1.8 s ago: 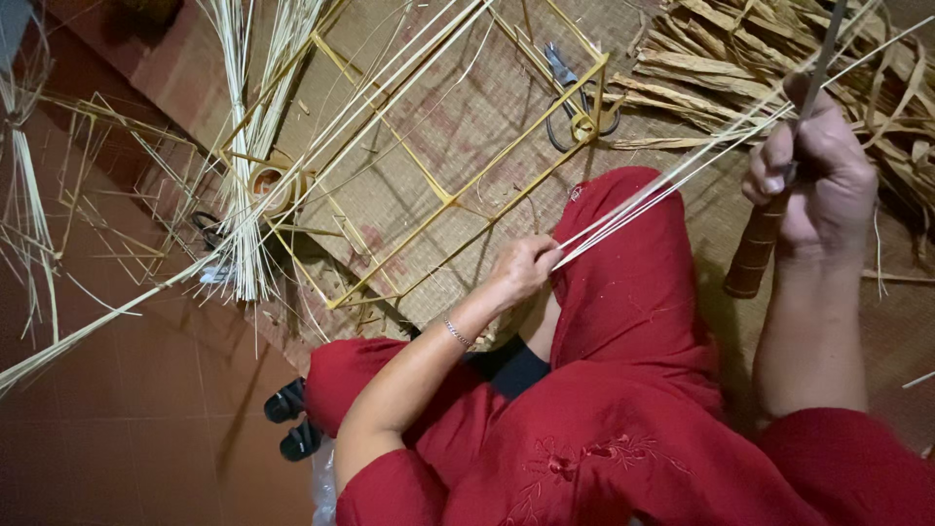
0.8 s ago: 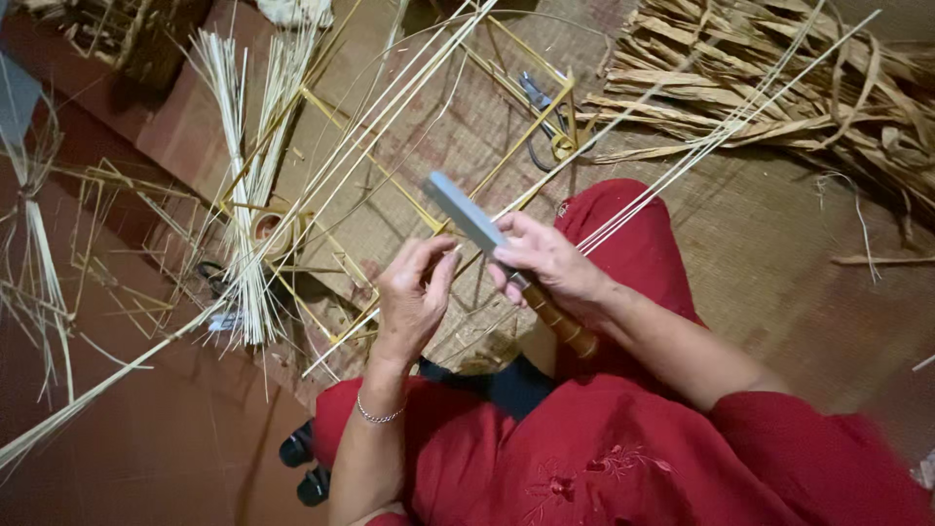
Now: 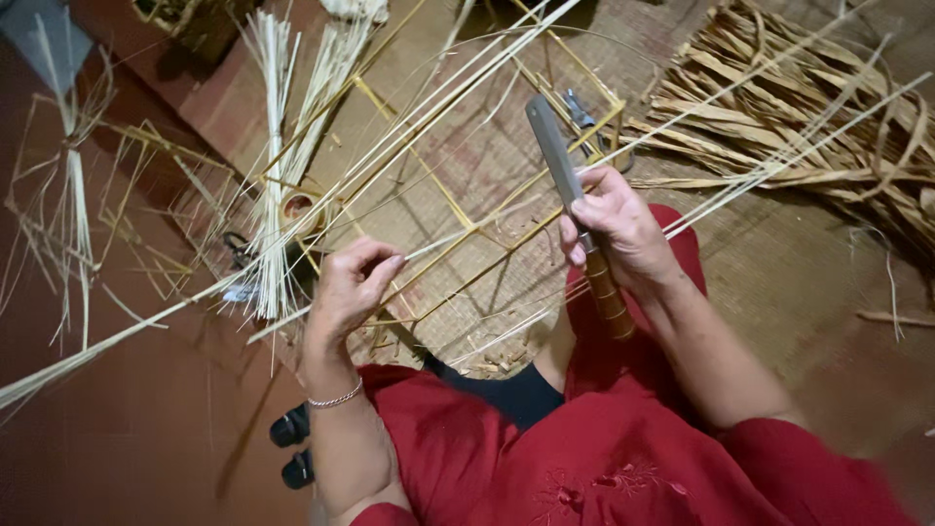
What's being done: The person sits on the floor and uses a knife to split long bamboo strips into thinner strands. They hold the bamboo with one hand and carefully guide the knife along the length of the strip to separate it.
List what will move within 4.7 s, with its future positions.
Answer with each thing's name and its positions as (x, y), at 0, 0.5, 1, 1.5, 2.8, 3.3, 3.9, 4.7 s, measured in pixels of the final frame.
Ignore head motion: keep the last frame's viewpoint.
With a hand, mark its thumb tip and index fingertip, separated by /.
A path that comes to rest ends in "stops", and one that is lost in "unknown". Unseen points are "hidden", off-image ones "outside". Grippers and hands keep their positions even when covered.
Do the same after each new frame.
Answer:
knife with wooden handle: (580, 216) (539, 225) (549, 219) (606, 183) (574, 237) (529, 273) (478, 268) (491, 260)
long thin bamboo strip: (555, 181) (468, 210) (467, 219) (431, 242) outside outside (313, 285) (399, 250)
left hand: (401, 258)/(402, 252) (419, 254)/(415, 256) (420, 263)/(423, 252) (387, 273)/(389, 271) outside (121, 393)/(97, 371) (381, 256)/(388, 251) (427, 264)/(426, 263)
right hand: (578, 202)/(573, 181) (537, 214)/(532, 195) (542, 210)/(541, 187) (605, 168)/(601, 145) (581, 231)/(540, 209) (528, 261)/(487, 228) (471, 256)/(449, 229) (482, 249)/(466, 231)

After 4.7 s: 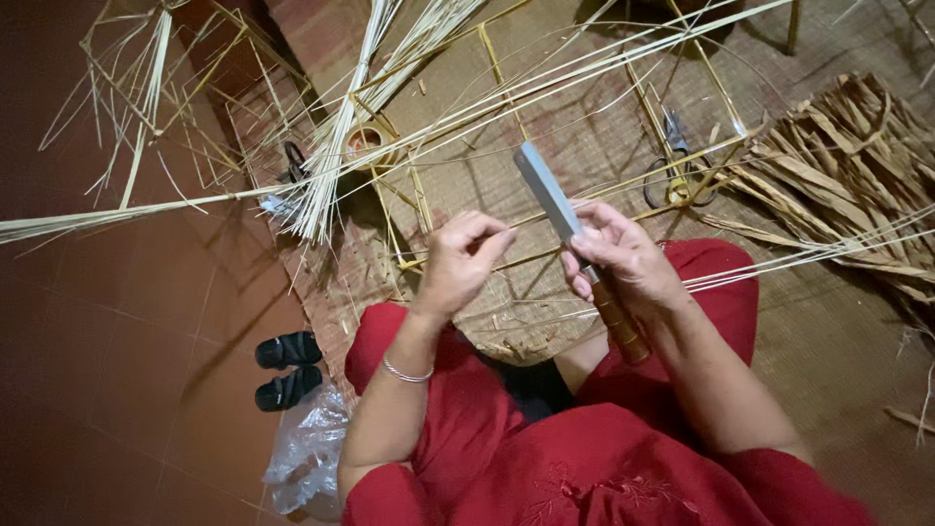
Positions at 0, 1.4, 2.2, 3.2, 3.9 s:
knife with wooden handle: (580, 251) (773, 187) (783, 239) (872, 274) (675, 258)
long thin bamboo strip: (562, 209) (547, 217) (511, 115) (568, 122) (568, 122)
long thin bamboo strip: hidden hidden hidden (762, 263) (657, 212)
left hand: (509, 236)/(507, 235) (416, 248)/(419, 246) (493, 118)/(487, 115) (621, 289)/(623, 287) (532, 239)/(535, 232)
right hand: (577, 238)/(562, 215) (789, 175)/(759, 155) (810, 218)/(778, 191) (915, 244)/(886, 214) (683, 240)/(663, 205)

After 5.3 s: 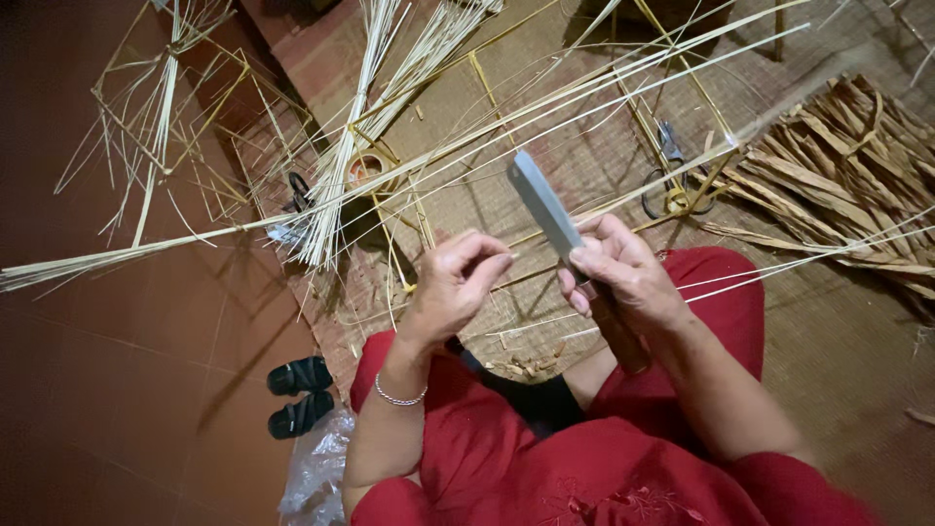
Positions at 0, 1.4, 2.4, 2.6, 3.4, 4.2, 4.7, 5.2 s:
knife with wooden handle: (579, 260) (677, 211) (704, 224) (677, 236) (621, 239) (586, 263) (644, 234) (637, 243)
long thin bamboo strip: (584, 219) (503, 249) (28, 278) (72, 236) (645, 195) (651, 182) (648, 188) (654, 190)
left hand: (505, 258)/(506, 255) (457, 272)/(461, 274) (244, 215)/(209, 198) (273, 295)/(192, 264) (526, 258)/(524, 257) (515, 258)/(523, 249) (479, 263)/(485, 258) (492, 263)/(491, 261)
right hand: (579, 250)/(569, 236) (685, 200)/(684, 173) (716, 204)/(699, 187) (685, 216)/(658, 186) (623, 231)/(603, 187) (585, 255)/(574, 230) (648, 228)/(645, 206) (637, 232)/(631, 211)

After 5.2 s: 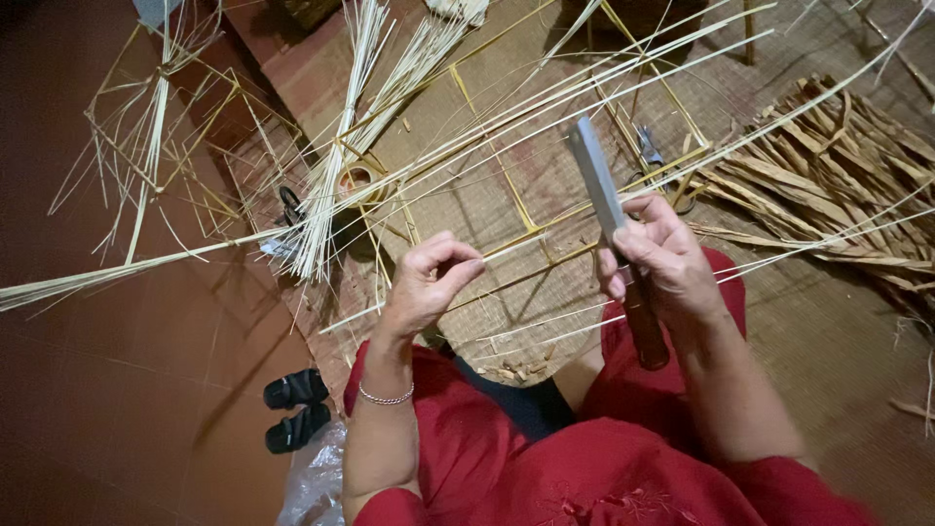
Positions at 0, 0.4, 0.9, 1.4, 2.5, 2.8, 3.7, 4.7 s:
knife with wooden handle: (621, 243) (638, 231) (634, 233) (672, 213) (583, 273) (610, 250) (598, 260) (733, 228)
long thin bamboo strip: (636, 190) (602, 204) (575, 217) (559, 219) (506, 247) (550, 227) (587, 217) (486, 150)
left hand: (481, 266)/(480, 264) (455, 265)/(457, 263) (458, 269)/(459, 268) (434, 272)/(437, 269) (491, 240)/(495, 236) (502, 254)/(503, 244) (499, 253)/(498, 253) (403, 205)/(399, 206)
right hand: (620, 231)/(614, 211) (642, 220)/(641, 202) (637, 222)/(634, 203) (681, 205)/(678, 182) (579, 266)/(558, 223) (604, 233)/(595, 207) (595, 245)/(585, 225) (746, 206)/(737, 184)

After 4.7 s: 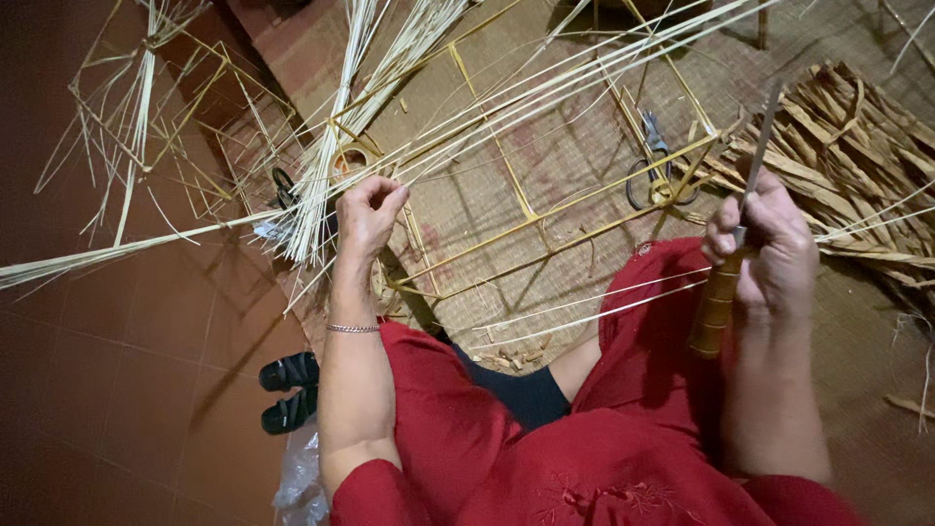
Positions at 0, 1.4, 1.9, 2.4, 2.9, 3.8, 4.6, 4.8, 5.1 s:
knife with wooden handle: (742, 219) (682, 285) (614, 268) (642, 237) (635, 232) (668, 221) (643, 220) (644, 220) (634, 241)
long thin bamboo strip: hidden (703, 192) (650, 200) (647, 181) (653, 177) (616, 188) (572, 217) (571, 217) (578, 207)
left hand: (403, 190)/(398, 190) (571, 251)/(576, 243) (530, 251)/(530, 233) (489, 235)/(490, 229) (470, 232)/(468, 219) (462, 241)/(463, 233) (496, 257)/(497, 251) (497, 255)/(497, 250) (489, 248)/(493, 242)
right hand: (757, 197)/(748, 174) (684, 272)/(661, 245) (613, 252)/(603, 224) (645, 220)/(637, 191) (638, 216)/(634, 190) (670, 208)/(676, 182) (646, 212)/(647, 183) (643, 212)/(641, 188) (633, 228)/(627, 183)

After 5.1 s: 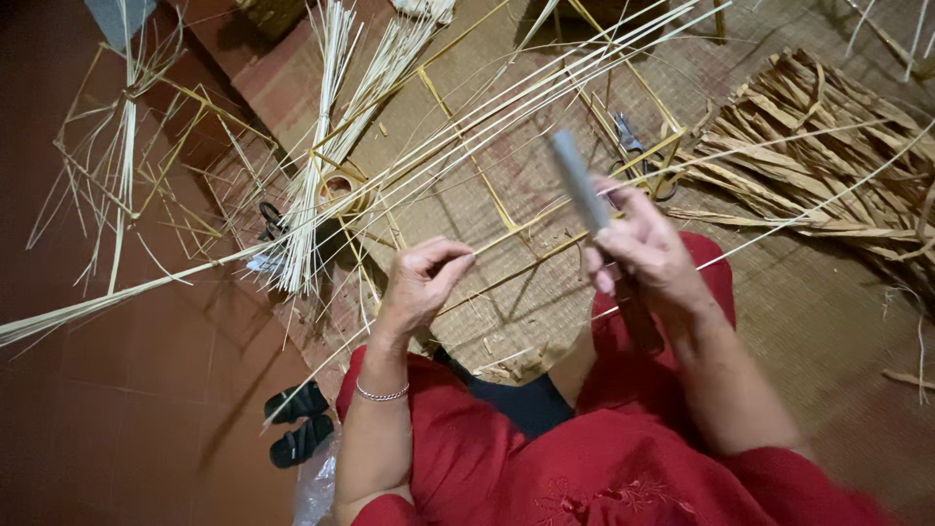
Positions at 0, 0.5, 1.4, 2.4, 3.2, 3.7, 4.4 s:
knife with wooden handle: (605, 241) (634, 219) (671, 208) (566, 271) (694, 196) (559, 268) (578, 245)
long thin bamboo strip: (548, 213) (536, 216) (493, 246) (521, 237) (499, 235) (523, 236) (529, 236)
left hand: (468, 261)/(471, 255) (467, 263)/(468, 255) (455, 269)/(460, 266) (489, 261)/(493, 256) (481, 256)/(483, 250) (498, 260)/(500, 253) (501, 263)/(507, 261)
right hand: (601, 228)/(593, 186) (637, 208)/(630, 174) (676, 194)/(672, 166) (561, 262)/(546, 222) (689, 176)/(698, 136) (554, 260)/(553, 215) (580, 245)/(575, 200)

